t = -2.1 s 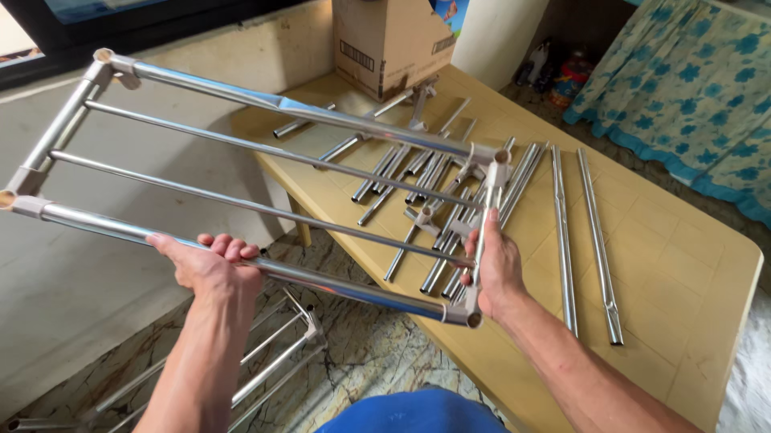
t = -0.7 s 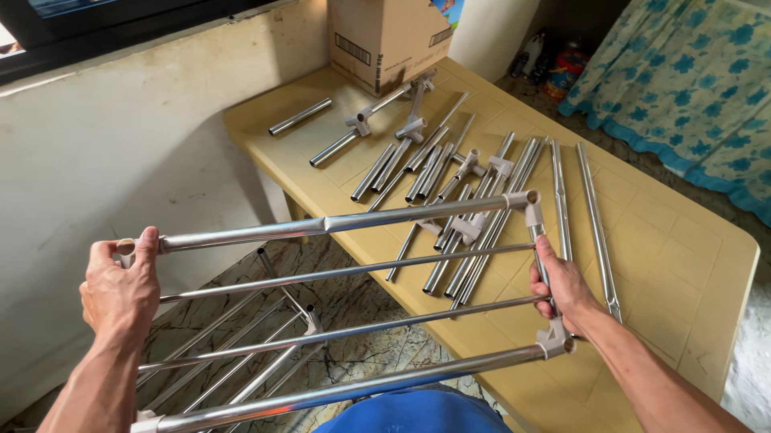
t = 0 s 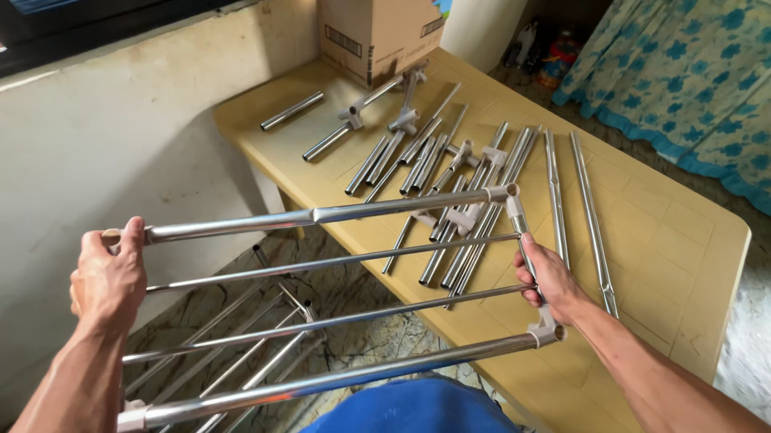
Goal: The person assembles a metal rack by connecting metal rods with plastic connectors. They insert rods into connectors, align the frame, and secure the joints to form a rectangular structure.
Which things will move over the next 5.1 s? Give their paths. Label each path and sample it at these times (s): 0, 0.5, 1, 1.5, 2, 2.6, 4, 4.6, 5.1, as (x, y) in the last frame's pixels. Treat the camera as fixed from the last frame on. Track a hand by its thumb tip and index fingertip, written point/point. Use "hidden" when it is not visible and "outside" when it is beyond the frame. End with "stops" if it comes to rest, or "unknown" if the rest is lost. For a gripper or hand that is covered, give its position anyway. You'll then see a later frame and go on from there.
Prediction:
rectangular metal shelf frame with plastic corners: (337, 295) (348, 303) (344, 235) (386, 256) (395, 273) (388, 284) (400, 268) (420, 264) (419, 329)
left hand: (139, 224)/(118, 243) (153, 256)/(109, 263) (468, 350)/(452, 323) (557, 349)/(518, 337) (584, 358)/(531, 351) (592, 367)/(532, 364) (597, 351)/(547, 357) (557, 318)/(529, 318) (536, 213)/(499, 224)
right hand: (528, 236)/(519, 266) (534, 239)/(526, 273) (554, 213)/(537, 245) (598, 253)/(570, 236) (605, 263)/(585, 247) (607, 266)/(581, 268) (606, 269)/(579, 271) (611, 190)/(582, 215) (616, 215)/(574, 241)

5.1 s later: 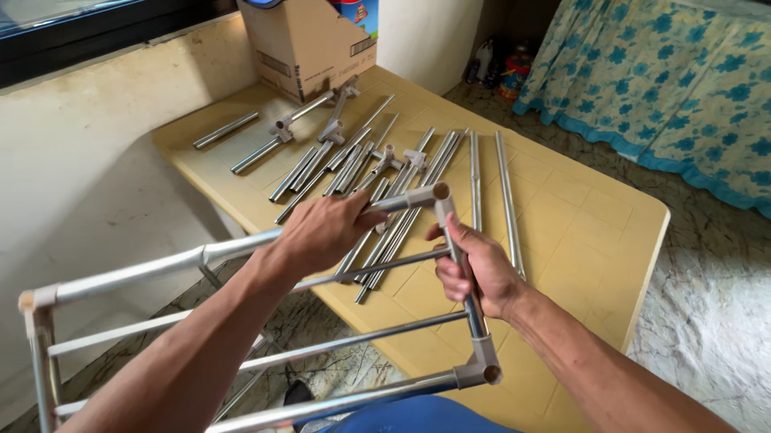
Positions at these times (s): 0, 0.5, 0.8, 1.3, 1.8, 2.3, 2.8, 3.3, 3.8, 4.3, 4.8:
rectangular metal shelf frame with plastic corners: (265, 322) (272, 351) (270, 360) (330, 330) (359, 336) (371, 337) (381, 336) (389, 335) (383, 335) (301, 338) (221, 333)
left hand: (386, 212)/(361, 224) (405, 226)/(371, 238) (404, 227)/(372, 240) (169, 239)/(129, 221) (159, 263)/(171, 282) (191, 241)/(194, 260) (196, 234)/(191, 255) (181, 270)/(202, 292) (178, 294)/(195, 315) (66, 347)/(90, 376) outside
right hand: (457, 212)/(427, 238) (447, 184)/(428, 204) (443, 188)/(424, 207) (506, 201)/(477, 218) (518, 233)/(525, 241) (382, 269)/(389, 254) (380, 259)/(385, 261) (385, 266)/(396, 262) (377, 268)/(391, 266) (420, 246)/(434, 222) (417, 254)/(417, 268)

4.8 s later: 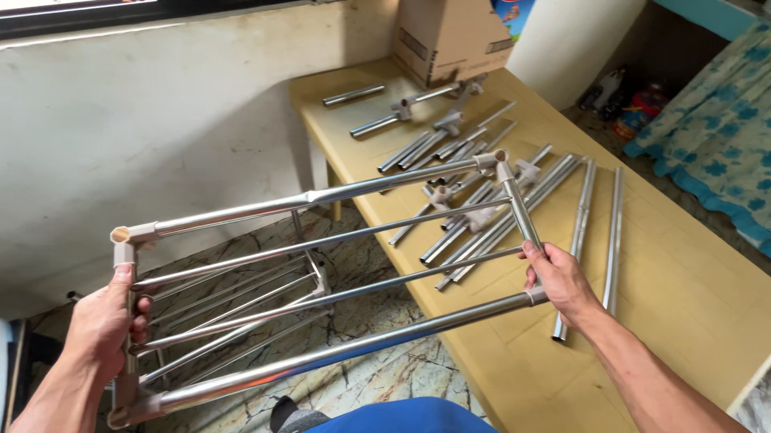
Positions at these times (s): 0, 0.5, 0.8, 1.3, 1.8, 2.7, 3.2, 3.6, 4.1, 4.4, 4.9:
rectangular metal shelf frame with plastic corners: (337, 271) (230, 241) (199, 246) (142, 268) (143, 279) (190, 299) (213, 310) (213, 309) (211, 310) (213, 314) (212, 325)
two-tier metal rack base with upright posts: (229, 315) (229, 315) (229, 315) (229, 315) (229, 315) (229, 315) (229, 315) (229, 315) (229, 315) (229, 315) (241, 357)
left hand: (127, 267)/(146, 292) outside (6, 347)/(23, 352) (30, 358)/(32, 363) (52, 376)/(48, 381) (121, 362)/(125, 364) (161, 366)/(165, 360) (166, 364)/(171, 358) (165, 360)/(171, 354) (164, 361)/(172, 354) (150, 367)/(161, 360)
right hand: (528, 246)/(520, 260) (411, 227)/(409, 244) (354, 232)/(356, 250) (302, 239)/(312, 254) (296, 226)/(301, 237) (313, 262)/(313, 266) (325, 274)/(321, 272) (332, 270)/(327, 258) (334, 268)/(329, 258) (333, 270)/(330, 266) (344, 289)/(338, 290)

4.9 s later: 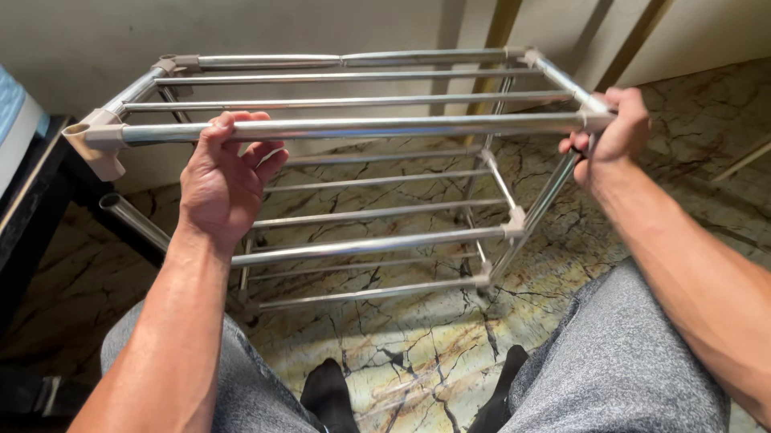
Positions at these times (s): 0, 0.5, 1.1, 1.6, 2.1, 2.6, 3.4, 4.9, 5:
rectangular metal shelf frame with plastic corners: (349, 90) (337, 84) (350, 93) (361, 85) (370, 82) (355, 84) (350, 83) (389, 131) (384, 125)
two-tier metal rack base with upright posts: (367, 207) (369, 207) (368, 213) (364, 209) (368, 206) (362, 208) (359, 203) (367, 270) (365, 264)
left hand: (223, 121)/(245, 119) (209, 143)/(235, 141) (132, 197)/(158, 210) (45, 177)/(110, 170) (73, 166)/(136, 165) (63, 165)/(128, 169) (62, 161)/(134, 170) (71, 298)/(178, 282) (47, 257)/(135, 248)
right hand: (613, 94)/(585, 104) (609, 97)/(586, 95) (609, 93)/(586, 94) (626, 86)/(601, 85) (628, 88)/(597, 87) (631, 86)/(591, 93) (619, 96)/(574, 123) (372, 154)/(375, 145) (304, 137)/(311, 124)

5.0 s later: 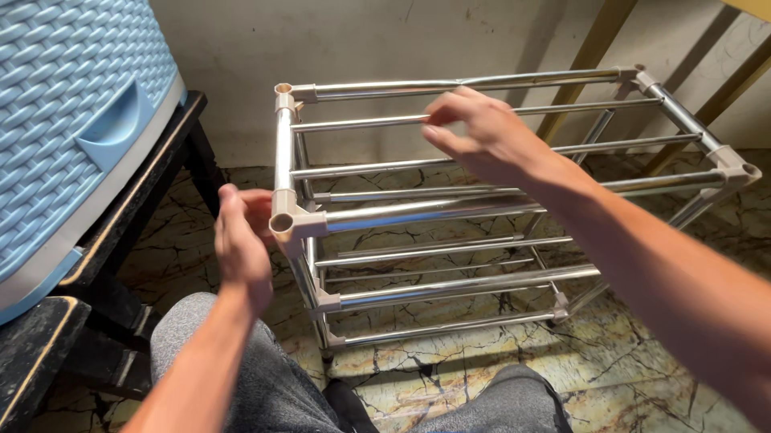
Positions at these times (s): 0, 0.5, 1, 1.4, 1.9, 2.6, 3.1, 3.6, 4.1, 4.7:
rectangular metal shelf frame with plastic corners: (492, 133) (483, 136) (477, 138) (476, 138) (478, 138) (478, 138) (481, 141) (484, 140) (472, 142) (442, 116)
two-tier metal rack base with upright posts: (452, 247) (445, 247) (441, 247) (440, 247) (439, 244) (441, 244) (443, 250) (439, 244) (443, 235) (431, 218)
left hand: (223, 193)/(271, 201) (275, 116)/(294, 127) (304, 126)/(301, 127) (306, 128)/(297, 125) (280, 115)/(297, 128) (266, 159)/(275, 157) (278, 180)/(288, 175) (282, 178)/(292, 170) (312, 247)/(290, 233) (268, 166)/(247, 163)
right hand: (426, 133)/(428, 126) (334, 100)/(334, 89) (337, 98)/(336, 90) (338, 98)/(336, 93) (338, 103)/(337, 96) (339, 127)/(341, 127) (331, 234)/(331, 229) (429, 160)/(420, 155) (737, 179)/(743, 181) (674, 208)/(650, 212)

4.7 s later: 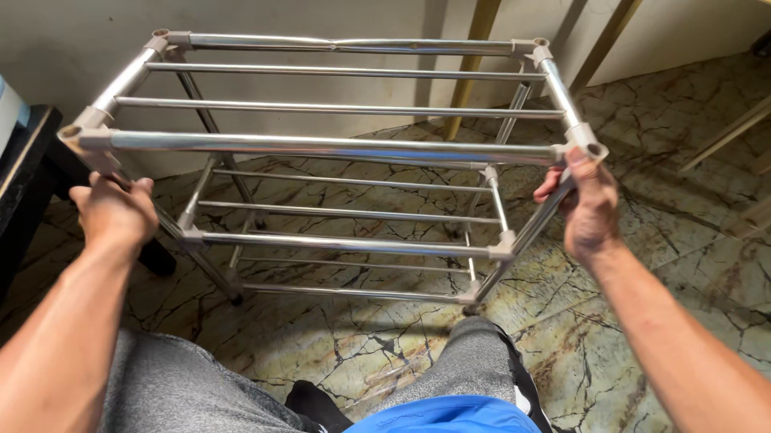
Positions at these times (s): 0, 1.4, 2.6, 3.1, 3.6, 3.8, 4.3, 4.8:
rectangular metal shelf frame with plastic corners: (337, 90) (278, 118) (280, 122) (268, 118) (256, 115) (250, 115) stops
two-tier metal rack base with upright posts: (349, 204) (306, 243) (323, 265) (313, 256) (312, 228) (309, 224) (307, 222) (302, 223)
left hand: (148, 180)/(118, 182) (250, 175)/(273, 183) (460, 256)/(464, 187) (455, 191)/(447, 169) (459, 131)/(447, 132) (463, 135)/(453, 132) (468, 139)/(446, 135) (468, 145)/(435, 147)
right hand: (578, 153)/(559, 159) (516, 146)/(485, 163) (481, 169)/(475, 175) (482, 174)/(474, 173) (497, 127)/(478, 147) (487, 127)/(473, 154) (494, 129)/(469, 142) (493, 133)/(469, 149)

